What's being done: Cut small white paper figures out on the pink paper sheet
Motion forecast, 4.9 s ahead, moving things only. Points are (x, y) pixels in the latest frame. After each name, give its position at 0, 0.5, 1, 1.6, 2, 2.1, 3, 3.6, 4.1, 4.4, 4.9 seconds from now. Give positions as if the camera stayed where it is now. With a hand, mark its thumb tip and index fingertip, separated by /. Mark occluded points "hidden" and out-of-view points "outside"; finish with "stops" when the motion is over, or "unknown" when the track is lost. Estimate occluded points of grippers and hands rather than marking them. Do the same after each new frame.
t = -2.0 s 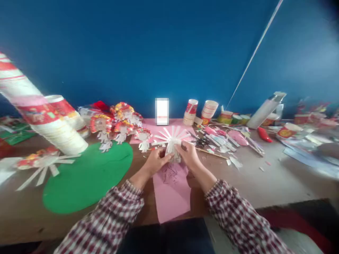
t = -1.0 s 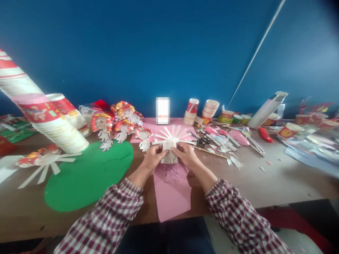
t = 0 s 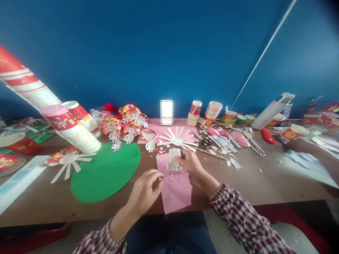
white paper figure cutout: (174, 160) (171, 166) (170, 165) (172, 166) stops
left hand: (162, 179)/(164, 178) (172, 181)/(173, 173) (173, 182)/(173, 174) (173, 182)/(173, 175) (173, 182)/(175, 171) (174, 182)/(175, 172) (170, 177)/(172, 166) (166, 171)/(168, 166) (168, 172)/(170, 171) stops
right hand: (177, 159)/(181, 161) (175, 164)/(178, 165) (173, 163)/(176, 166) (179, 168)/(175, 167) (180, 175)/(176, 175) (181, 175)/(176, 175) stops

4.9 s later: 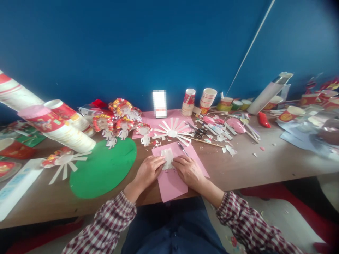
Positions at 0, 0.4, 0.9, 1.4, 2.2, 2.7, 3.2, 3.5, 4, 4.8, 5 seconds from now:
left hand: (163, 164)/(167, 162) (163, 164)/(167, 162) (163, 165)/(168, 161) (164, 165)/(168, 161) (164, 164)/(168, 161) (164, 165)/(167, 161) (166, 161)/(166, 164) (170, 160)/(167, 162) stops
right hand: (175, 167)/(171, 164) (176, 167)/(170, 164) (175, 167)/(170, 164) (175, 167)/(170, 163) (176, 167)/(171, 163) (176, 167)/(171, 163) (177, 167)/(171, 164) (175, 166)/(171, 163) (177, 166)/(171, 162) (182, 150)/(180, 152) (180, 149)/(182, 153)

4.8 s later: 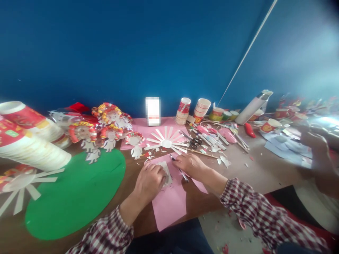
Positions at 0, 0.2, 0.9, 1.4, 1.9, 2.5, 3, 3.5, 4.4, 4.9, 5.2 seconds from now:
pen with black grip: (180, 169) (179, 171) (179, 154) (177, 155) stops
right hand: (178, 163)/(176, 165) (177, 162)/(178, 166) (172, 156)/(170, 155) (169, 160)/(169, 162) stops

